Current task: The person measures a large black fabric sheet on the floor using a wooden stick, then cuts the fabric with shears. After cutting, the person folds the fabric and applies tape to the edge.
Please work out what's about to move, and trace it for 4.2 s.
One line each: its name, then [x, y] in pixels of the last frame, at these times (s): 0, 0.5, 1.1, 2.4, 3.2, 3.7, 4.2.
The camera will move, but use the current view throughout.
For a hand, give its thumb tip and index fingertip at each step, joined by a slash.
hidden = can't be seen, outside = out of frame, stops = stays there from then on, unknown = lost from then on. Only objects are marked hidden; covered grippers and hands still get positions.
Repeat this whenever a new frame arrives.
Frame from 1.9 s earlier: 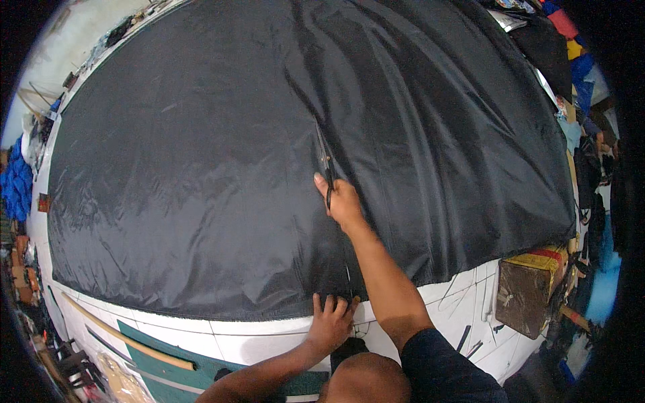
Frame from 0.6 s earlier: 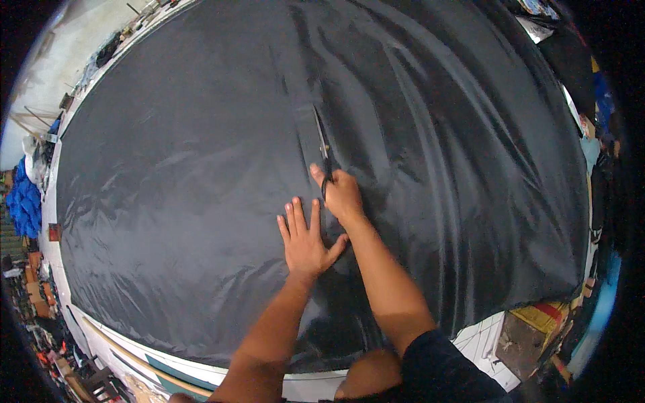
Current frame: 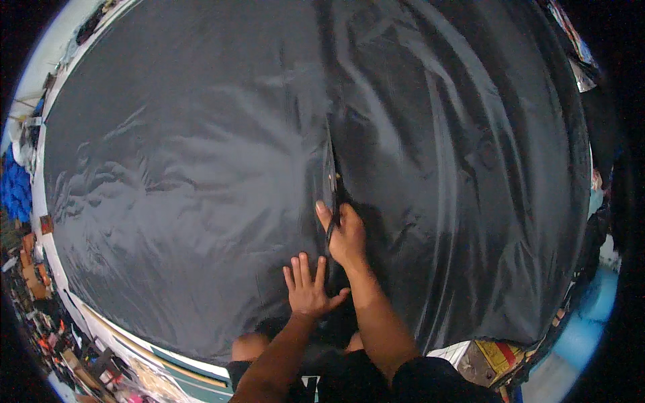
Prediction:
black-handled fabric shears: [334, 183] [327, 42] [312, 10] outside [417, 67] [422, 205] [469, 238]
left hand: [345, 290]/[320, 258] [346, 291]/[321, 260] [294, 74]/[270, 53] [312, 81]/[286, 60] [312, 75]/[285, 56] [306, 67]/[275, 47] [217, 302]/[205, 282]
right hand: [319, 205]/[328, 218] [306, 68]/[321, 93] [307, 52]/[321, 74] outside [391, 78]/[409, 76] [400, 212]/[429, 212] [409, 222]/[436, 215]

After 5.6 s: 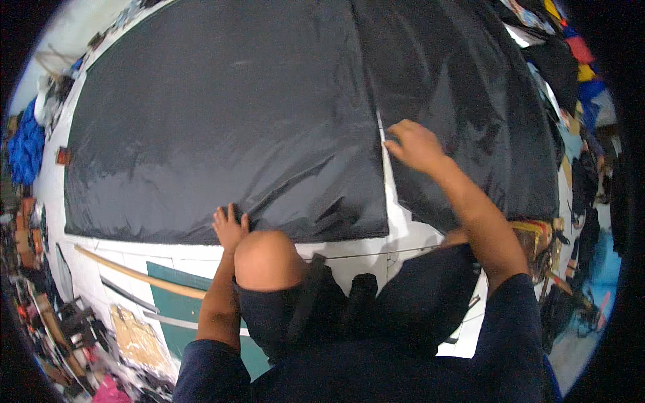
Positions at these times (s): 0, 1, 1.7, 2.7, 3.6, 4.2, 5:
black fabric offcut with silver backing: [459, 111] [463, 125] [445, 57] outside outside outside [44, 103]
left hand: [246, 216]/[228, 205] [234, 221]/[214, 211] [312, 331]/[301, 315] [286, 346]/[285, 341] [148, 397]/[153, 396] [98, 372]/[106, 372] [65, 342]/[69, 339]
right hand: [386, 148]/[390, 132] [390, 163]/[410, 147] [492, 144]/[496, 153] unknown

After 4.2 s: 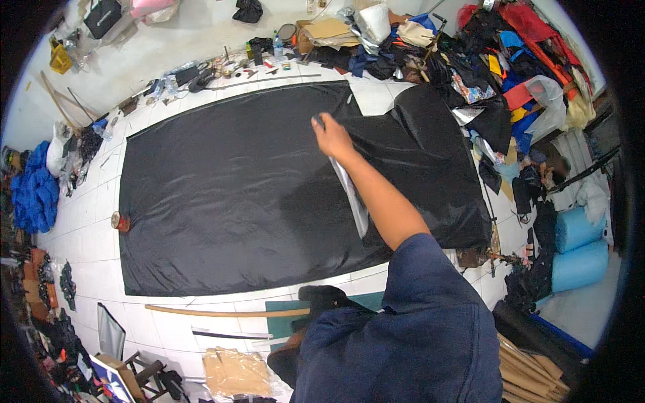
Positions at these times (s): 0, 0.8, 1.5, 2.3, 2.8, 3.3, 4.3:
black fabric offcut with silver backing: [423, 171] [290, 213] [235, 206] [197, 226] [192, 234] [157, 211] [124, 215]
left hand: [252, 386]/[256, 385] [170, 388]/[170, 385] [176, 388]/[181, 388] [93, 334]/[95, 333] [73, 293]/[76, 295] [64, 245]/[65, 248] [79, 195]/[83, 193]
right hand: [312, 122]/[321, 118] [170, 211]/[183, 199] [158, 229]/[167, 223] [150, 235]/[158, 231] [157, 233]/[163, 231] [99, 227]/[103, 226] [64, 228]/[68, 228]

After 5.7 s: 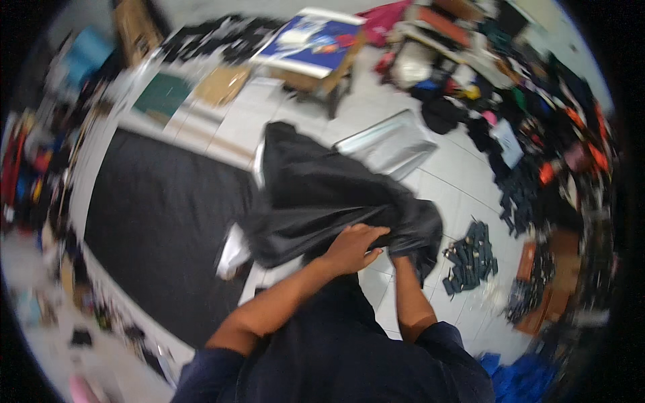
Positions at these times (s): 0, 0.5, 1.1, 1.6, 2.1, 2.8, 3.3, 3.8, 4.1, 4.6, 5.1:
black fabric offcut with silver backing: [328, 196] [443, 201] [431, 203] [408, 207] stops
large layered black fabric sheet: [166, 227] [166, 227] [166, 227] [166, 227] [166, 227] [166, 227] [216, 205] [208, 211] stops
left hand: [372, 252]/[377, 233] [240, 336]/[235, 337] [244, 287]/[240, 287] [277, 278]/[278, 277] [270, 231]/[273, 234] [258, 199]/[248, 191] [260, 197]/[251, 189] [265, 195]/[265, 196] stops
right hand: [390, 235]/[397, 227] [468, 216]/[470, 213] [408, 245]/[416, 244] [319, 257]/[325, 252] [278, 213]/[285, 207] [280, 188]/[284, 183] [277, 190]/[281, 186] [271, 200]/[273, 194] [271, 198]/[275, 196] [275, 192]/[280, 188] [274, 193]/[277, 189]

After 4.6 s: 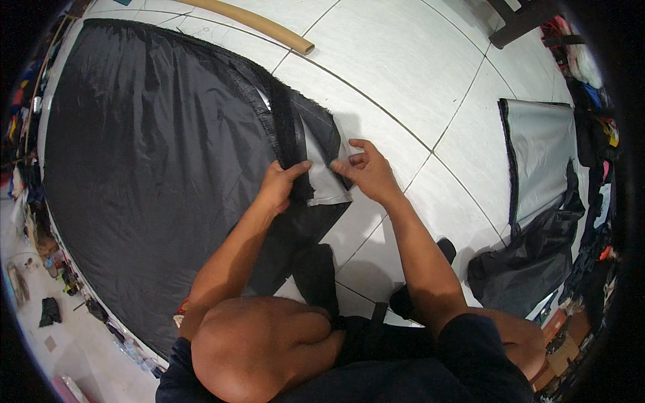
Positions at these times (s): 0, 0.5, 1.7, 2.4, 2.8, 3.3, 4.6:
right hand: [339, 160]/[352, 147] [336, 164]/[347, 153] [344, 162]/[345, 167] [339, 161]/[342, 167] [327, 174]/[336, 165] [372, 146]/[373, 146] [362, 154]/[361, 163]

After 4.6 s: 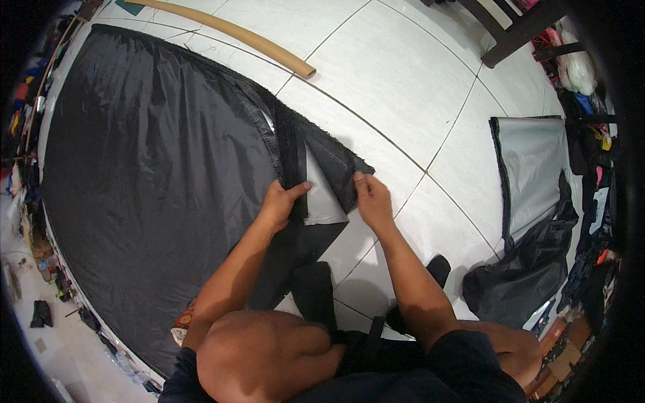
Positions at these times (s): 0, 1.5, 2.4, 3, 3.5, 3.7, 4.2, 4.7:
right hand: [357, 176]/[357, 184] [343, 184]/[344, 190] [366, 171]/[372, 168] [354, 178]/[353, 183] [326, 192]/[331, 192] [359, 177]/[357, 179] [326, 190]/[333, 193] [331, 192]/[339, 183]

